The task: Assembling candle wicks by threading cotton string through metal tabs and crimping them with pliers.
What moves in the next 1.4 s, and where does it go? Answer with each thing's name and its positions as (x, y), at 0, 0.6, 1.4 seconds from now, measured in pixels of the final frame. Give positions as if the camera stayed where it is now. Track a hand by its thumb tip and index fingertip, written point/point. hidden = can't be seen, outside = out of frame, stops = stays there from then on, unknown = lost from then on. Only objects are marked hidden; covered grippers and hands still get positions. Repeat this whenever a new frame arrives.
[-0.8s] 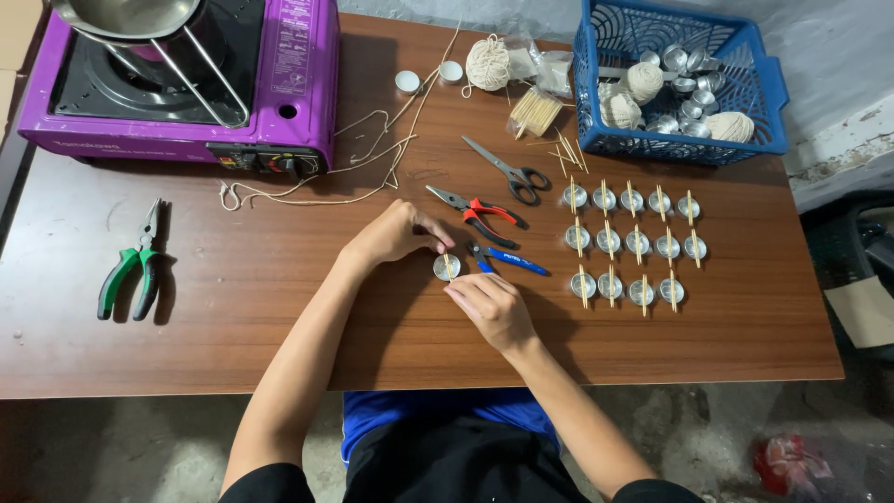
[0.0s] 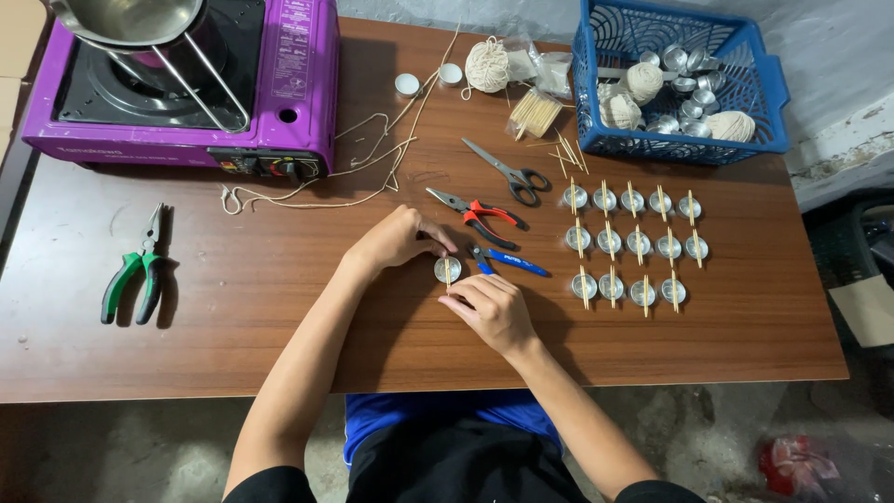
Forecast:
blue-handled cutters: (500, 260) (489, 270) (509, 291)
left hand: (450, 256)/(458, 251) (448, 256)/(457, 247) (430, 290)/(430, 259)
right hand: (442, 294)/(450, 293) (466, 293)/(468, 257) (453, 291)/(455, 261)

